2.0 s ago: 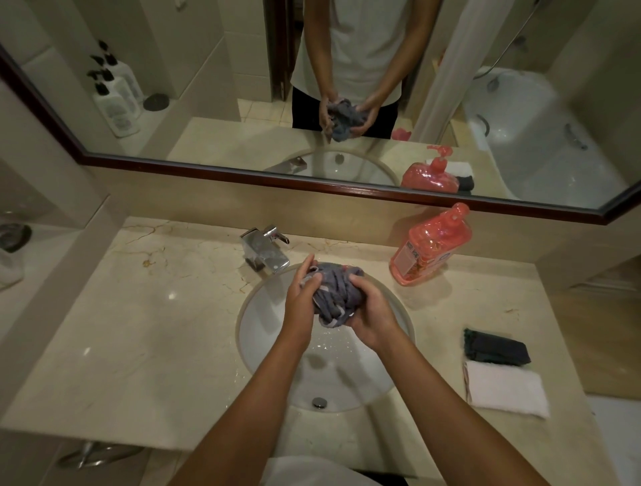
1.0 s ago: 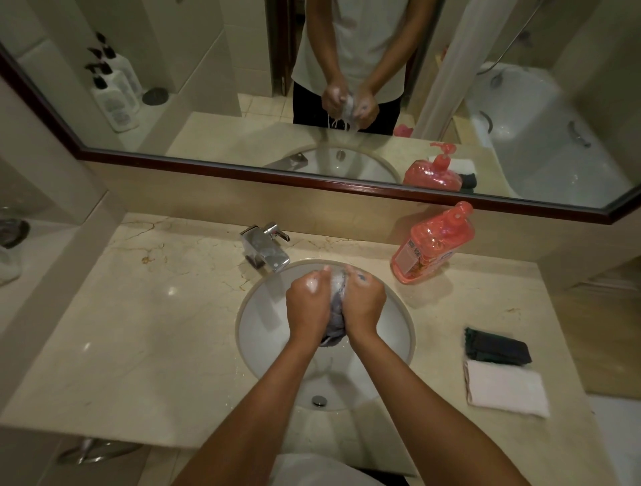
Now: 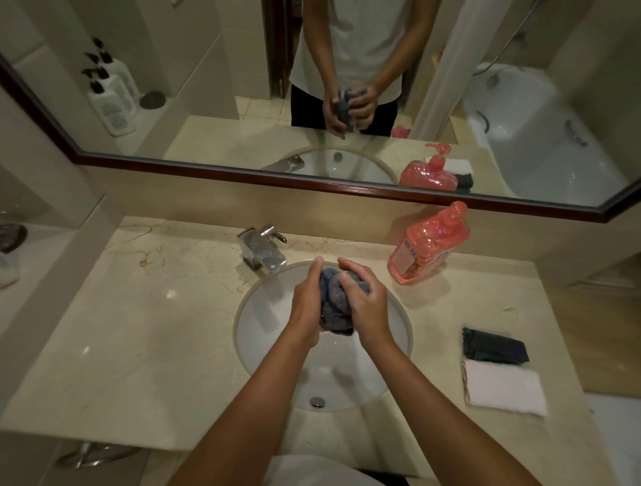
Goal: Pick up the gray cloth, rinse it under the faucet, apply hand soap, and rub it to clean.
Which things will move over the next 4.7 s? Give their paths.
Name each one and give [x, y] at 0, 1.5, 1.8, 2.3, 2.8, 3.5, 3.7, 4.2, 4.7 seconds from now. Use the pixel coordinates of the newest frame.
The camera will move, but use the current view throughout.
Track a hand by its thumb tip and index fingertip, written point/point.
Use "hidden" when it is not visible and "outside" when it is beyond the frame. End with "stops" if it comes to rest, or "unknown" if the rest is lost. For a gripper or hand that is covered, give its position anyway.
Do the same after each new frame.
gray cloth: [337, 299] [319, 288] [324, 283] [338, 285] [332, 287] [340, 311] [333, 291] [338, 306] [341, 309]
left hand: [320, 260]/[344, 281] [291, 244]/[296, 247] [287, 239]/[295, 242] [328, 252]/[345, 276] [305, 243]/[322, 251] [333, 256]/[344, 284] [314, 242]/[322, 266] [326, 255]/[344, 276] [335, 253]/[347, 277]
right hand: [341, 273]/[337, 261] [326, 281]/[319, 287] [330, 275]/[329, 285] [348, 261]/[338, 258] [341, 253]/[335, 251] [351, 250]/[348, 270] [344, 250]/[341, 272] [346, 248]/[344, 263] [353, 247]/[345, 264]

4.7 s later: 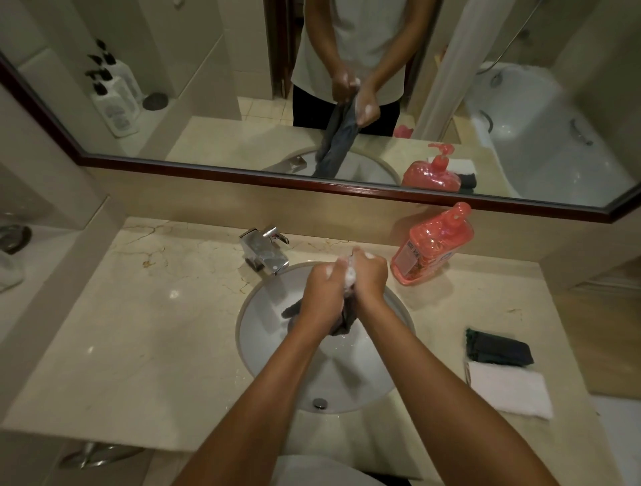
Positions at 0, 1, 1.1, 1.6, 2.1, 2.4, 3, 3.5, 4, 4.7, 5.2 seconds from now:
gray cloth: [344, 311] [328, 284] [327, 284] [339, 298] [321, 302] [319, 302] [297, 312] [283, 307] [286, 301] [289, 301] [282, 311]
left hand: [337, 254]/[349, 279] [292, 236]/[304, 239] [289, 236]/[301, 238] [327, 245]/[343, 270] [300, 251]/[314, 269] [300, 262]/[315, 276] [265, 289]/[297, 289] [232, 292]/[254, 284] [239, 287]/[261, 276] [242, 288]/[267, 277] [256, 298]/[271, 291]
right hand: [356, 248]/[347, 265] [372, 259]/[364, 271] [380, 256]/[364, 261] [357, 248]/[341, 271] [330, 258]/[320, 284] [319, 251]/[316, 268] [314, 275]/[297, 279] [307, 265]/[318, 277] [287, 239]/[287, 238] [298, 258]/[296, 259] [292, 281]/[279, 296]

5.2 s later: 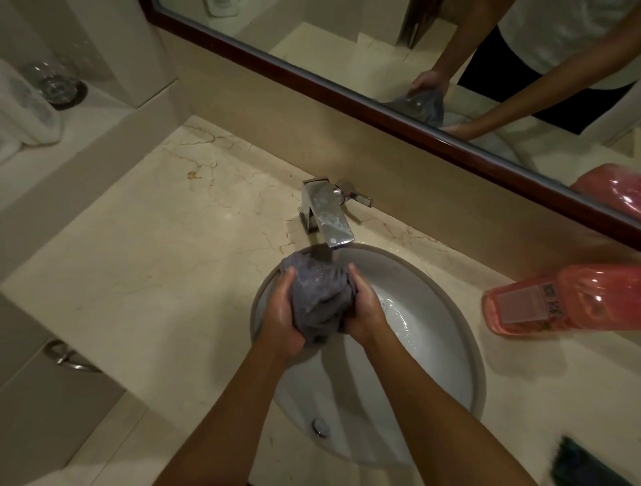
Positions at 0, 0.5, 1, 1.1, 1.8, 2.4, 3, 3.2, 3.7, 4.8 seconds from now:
gray cloth: [320, 298] [313, 300] [346, 297] [351, 299] [313, 297] [317, 295] [334, 294] [336, 287] [343, 292] [341, 292]
left hand: [295, 269]/[316, 267] [283, 280]/[289, 278] [336, 265]/[340, 264] [341, 260]/[344, 263] [291, 271]/[294, 269] [295, 270]/[300, 264] [317, 255]/[324, 249] [320, 252]/[322, 246] [328, 255]/[332, 269] [315, 246]/[331, 252]
right hand: [347, 264]/[323, 275] [331, 268]/[323, 271] [360, 275]/[354, 275] [363, 280]/[358, 275] [335, 251]/[324, 266] [330, 254]/[325, 260] [342, 277]/[342, 270] [350, 260]/[344, 255] [351, 273]/[350, 266] [353, 254]/[338, 263]

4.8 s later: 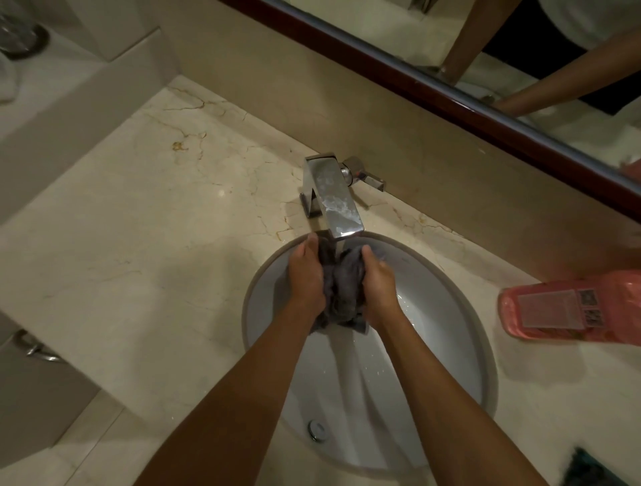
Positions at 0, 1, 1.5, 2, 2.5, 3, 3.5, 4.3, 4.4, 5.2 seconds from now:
gray cloth: [344, 286] [340, 298] [334, 305] [346, 298] [335, 285] [330, 287] [337, 286] [342, 285] [343, 286] [339, 282]
left hand: [316, 233]/[333, 240] [331, 250]/[345, 259] [327, 242]/[340, 254] [332, 250]/[344, 262] [317, 237]/[337, 245] [327, 248]/[317, 253] [321, 247]/[325, 245] [324, 256]/[320, 255] [328, 263]/[327, 266] [308, 229]/[336, 239]
right hand: [359, 244]/[342, 253] [348, 243]/[334, 253] [344, 248]/[331, 257] [349, 243]/[335, 253] [354, 244]/[328, 254] [343, 249]/[335, 250] [339, 264]/[332, 262] [353, 251]/[350, 241] [356, 246]/[345, 239] [356, 246]/[345, 246]

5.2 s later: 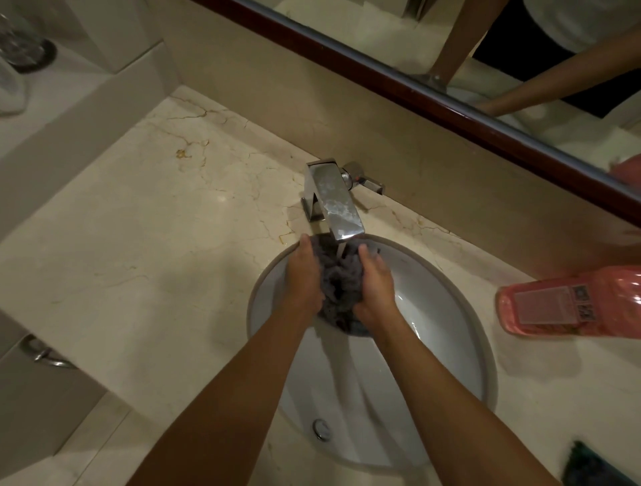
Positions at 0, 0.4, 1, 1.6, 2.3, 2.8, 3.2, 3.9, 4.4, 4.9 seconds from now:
gray cloth: [340, 284] [338, 308] [342, 305] [338, 289] [340, 282] [339, 286] [352, 290] [376, 312] [337, 293] [347, 300]
left hand: [309, 232]/[337, 242] [332, 254]/[344, 265] [331, 252]/[346, 262] [327, 244]/[352, 253] [327, 252]/[339, 258] [308, 248]/[316, 241] [320, 236]/[334, 240] [316, 240]/[335, 257] [327, 254]/[342, 264] [317, 255]/[356, 283]
right hand: [357, 248]/[346, 249] [348, 253]/[333, 266] [348, 251]/[331, 265] [349, 243]/[336, 249] [350, 247]/[349, 237] [363, 256]/[357, 251] [366, 257]/[357, 254] [343, 248]/[328, 264] [334, 252]/[325, 262] [348, 287]/[341, 277]

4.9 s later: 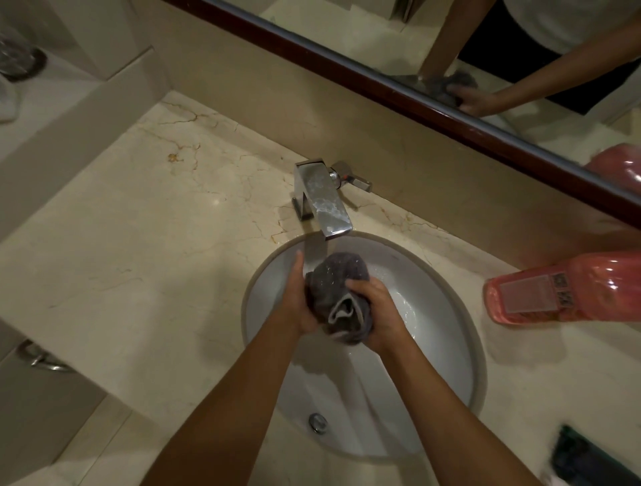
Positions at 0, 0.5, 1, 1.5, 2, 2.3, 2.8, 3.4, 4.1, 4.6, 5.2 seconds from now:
gray cloth: [339, 296] [334, 306] [326, 292] [325, 285] [319, 291] [321, 288] [321, 289] [336, 288] [326, 283] [328, 275] [330, 290]
left hand: [308, 252]/[347, 279] [324, 272]/[335, 272] [301, 256]/[325, 270] [304, 249]/[336, 266] [299, 249]/[309, 263] [313, 247]/[321, 256] [311, 254]/[324, 264] [325, 260]/[332, 275] [324, 244]/[320, 256] [311, 235]/[317, 246] [321, 245]/[334, 266]
right hand: [338, 282]/[332, 273] [364, 273]/[343, 282] [351, 262]/[331, 263] [350, 244]/[327, 255] [343, 256]/[337, 257] [340, 251]/[326, 264] [334, 251]/[324, 259] [344, 249]/[334, 261] [335, 248]/[335, 248] [343, 258]/[346, 248] [338, 254]/[330, 268]

